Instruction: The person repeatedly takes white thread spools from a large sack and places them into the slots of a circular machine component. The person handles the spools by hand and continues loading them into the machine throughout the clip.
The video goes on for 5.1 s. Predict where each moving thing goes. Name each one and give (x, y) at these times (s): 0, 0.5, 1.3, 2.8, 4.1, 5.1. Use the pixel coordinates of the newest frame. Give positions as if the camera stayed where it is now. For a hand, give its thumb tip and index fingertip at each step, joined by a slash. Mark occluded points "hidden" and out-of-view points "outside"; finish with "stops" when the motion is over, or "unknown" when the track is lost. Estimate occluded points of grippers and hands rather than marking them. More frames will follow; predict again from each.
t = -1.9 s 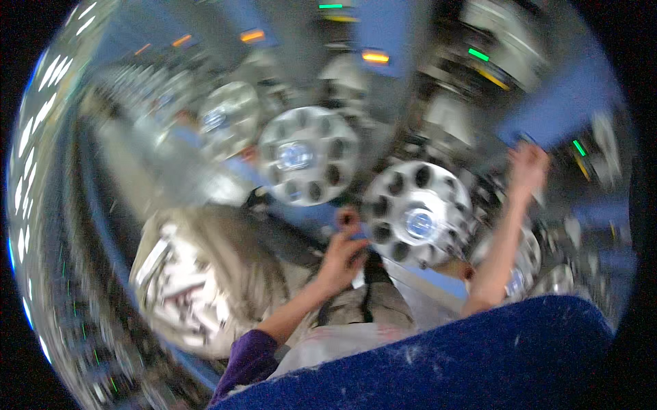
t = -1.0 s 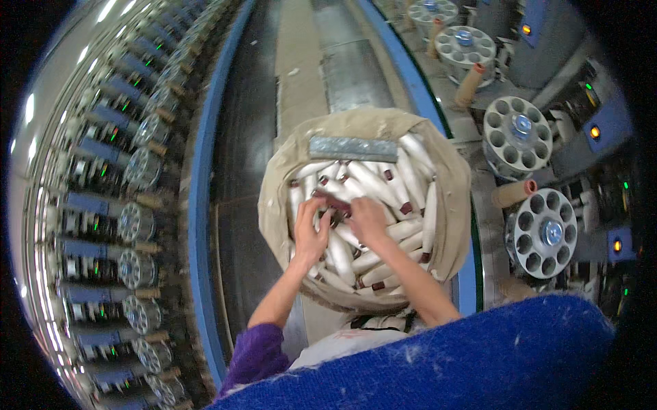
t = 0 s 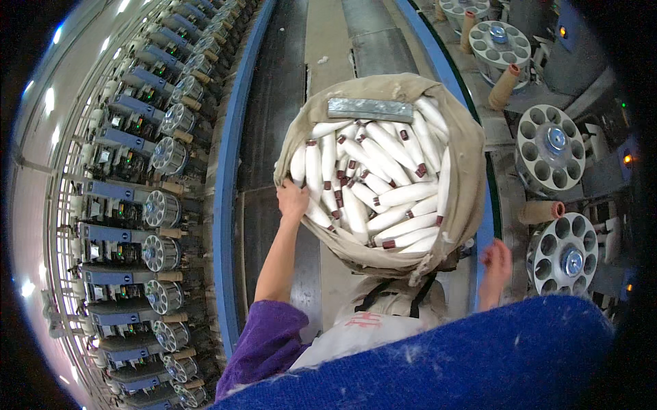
large beige sack of spools: (378, 176) (384, 176) (384, 131) stops
bunch of white thread spools: hidden hidden (360, 203) (415, 196) (569, 269) (572, 267)
white thread spool: hidden (411, 182) (388, 150) (466, 180) (599, 271) (593, 265)
left hand: (309, 189)/(292, 181) (309, 191)/(302, 186) (353, 207)/(365, 181) (418, 193)/(431, 190) (574, 264)/(579, 260) (584, 256)/(590, 255)
right hand: (493, 250)/(492, 242) (410, 199)/(407, 188) (374, 166)/(382, 160) (444, 203)/(451, 179) (604, 285)/(601, 282) (579, 279)/(580, 277)

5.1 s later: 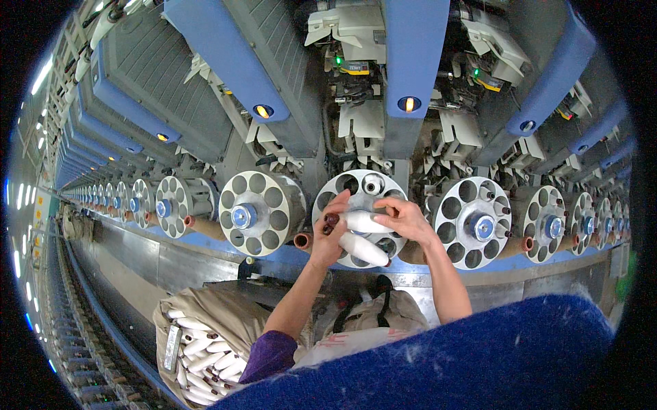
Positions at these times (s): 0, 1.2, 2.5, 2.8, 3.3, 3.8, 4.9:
large beige sack of spools: (218, 340) (218, 340) (218, 340) (218, 340) (225, 356) (200, 366) (190, 336)
grey metal plate: (171, 347) (171, 347) (171, 347) (171, 347) (174, 350) (130, 329) hidden
bunch of white thread spools: (359, 234) (367, 242) (390, 205) hidden hidden hidden hidden
left hand: (347, 220)/(348, 208) (375, 233)/(381, 219) (318, 346)/(318, 342) outside (196, 404)/(193, 406) (164, 398)/(158, 395) (150, 377)/(147, 377)
right hand: (378, 219)/(378, 213) (379, 240)/(379, 242) (418, 118)/(425, 110) (356, 174)/(360, 159) (188, 358)/(175, 352) (133, 327)/(126, 320) (167, 322)/(166, 328)

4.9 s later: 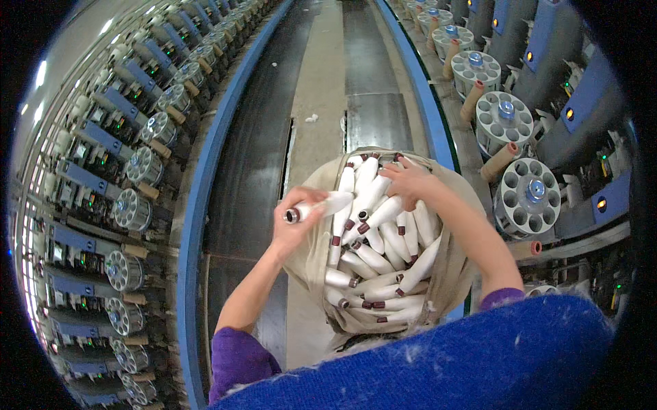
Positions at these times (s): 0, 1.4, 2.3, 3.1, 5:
bunch of white thread spools: (320, 207) (442, 270) (517, 362) (537, 348) (541, 351)
white thread spool: hidden (498, 299) (546, 360) (566, 348) (566, 348)
left hand: (323, 212)/(317, 204) (456, 248)/(456, 248) (531, 366)/(544, 365) (552, 349)/(553, 346) (564, 348)/(566, 350)
right hand: (413, 205)/(396, 197) (495, 326)/(478, 309) (547, 362)/(548, 362) (580, 346)/(576, 344) (538, 359)/(540, 357)

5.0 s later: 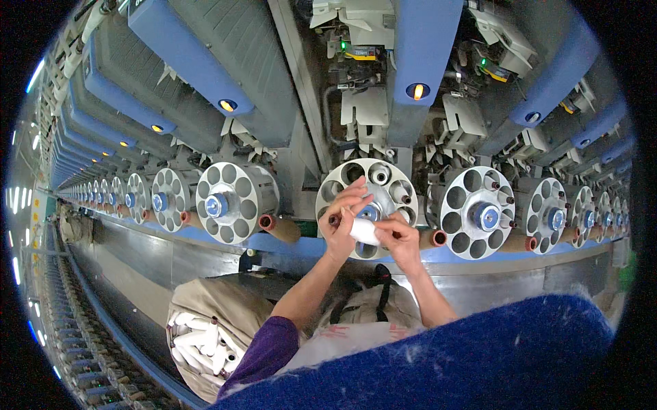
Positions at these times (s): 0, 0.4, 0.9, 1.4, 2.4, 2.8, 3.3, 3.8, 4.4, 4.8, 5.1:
bunch of white thread spools: (361, 230) (400, 218) (405, 220) hidden hidden hidden hidden hidden hidden hidden hidden
bunch of white thread spools: hidden hidden hidden hidden (230, 345) (199, 339) (169, 345) (206, 334) (229, 244) (257, 223) (269, 219)
white thread spool: hidden hidden hidden hidden (242, 315) (212, 350) (192, 325) (239, 268) (268, 176) stops
left hand: (349, 210)/(360, 198) (401, 231)/(395, 206) (355, 250)/(349, 236) (257, 346)/(245, 342) (222, 367)/(215, 362) (189, 338)/(186, 333) (158, 339)/(152, 331) (177, 328)/(182, 324) (201, 252)/(201, 249) (242, 227)/(240, 225) (253, 210)/(252, 204)
right hand: (374, 230)/(374, 225) (419, 214)/(412, 219) (430, 127)/(434, 121) unknown

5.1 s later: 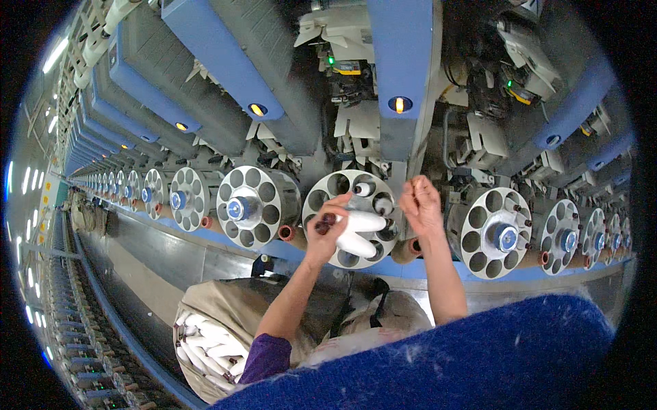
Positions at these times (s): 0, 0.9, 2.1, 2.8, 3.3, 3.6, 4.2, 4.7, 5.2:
bunch of white thread spools: (355, 232) (356, 241) (356, 235) (335, 250) (376, 244) (376, 251) hidden hidden hidden
white thread spool: hidden hidden hidden hidden hidden hidden (216, 361) (222, 345) (206, 333)
left hand: (346, 221)/(346, 215) (345, 241)/(347, 225) (356, 223)/(357, 209) (314, 232)/(330, 217) (370, 240)/(371, 229) (340, 245)/(336, 230) (204, 378)/(199, 374) (223, 394)/(224, 390) (219, 339)/(218, 333)
right hand: (420, 182)/(413, 186) (392, 203)/(390, 194) (373, 220)/(372, 218) (349, 252)/(349, 244) (384, 230)/(382, 238) (377, 212)/(374, 203) (390, 145)/(389, 134) (231, 368)/(236, 356) (222, 348)/(218, 323)

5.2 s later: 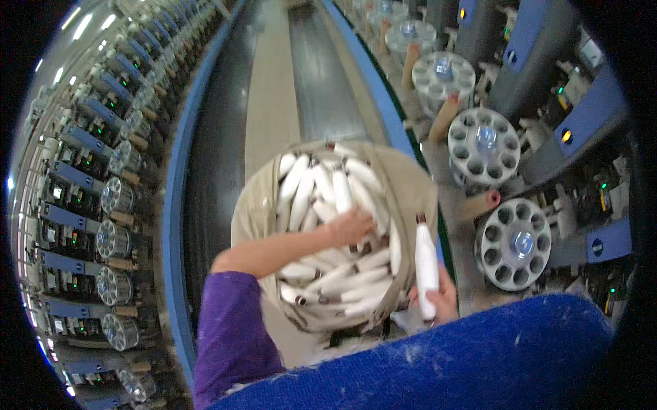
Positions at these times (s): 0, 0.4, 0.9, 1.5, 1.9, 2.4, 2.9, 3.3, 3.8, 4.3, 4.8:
bunch of white thread spools: (351, 223) (357, 211) (389, 207) (502, 257) (523, 256) (529, 251) (527, 262) (517, 269) (512, 260) (516, 278) (530, 288)
white thread spool: (426, 266) (425, 230) (485, 199) (532, 246) (557, 245) (558, 252) stops
left hand: (355, 236)/(361, 230) (364, 233)/(369, 224) (368, 179)/(380, 171) (509, 252)/(527, 228) (531, 254)/(539, 244) (540, 244)/(544, 235) (539, 259)/(546, 251) (535, 260)/(539, 257) (530, 249)/(522, 259) (543, 259)/(537, 267) (504, 264)/(515, 257)
right hand: (428, 296)/(429, 262) (431, 249)/(428, 239) (477, 219)/(483, 202) (536, 256)/(539, 256) (568, 259)/(562, 257) (545, 260)/(545, 260) (535, 268)/(536, 267) (552, 298)/(548, 293) (520, 270)/(521, 273) (564, 267)/(558, 269) (585, 273)/(587, 272)

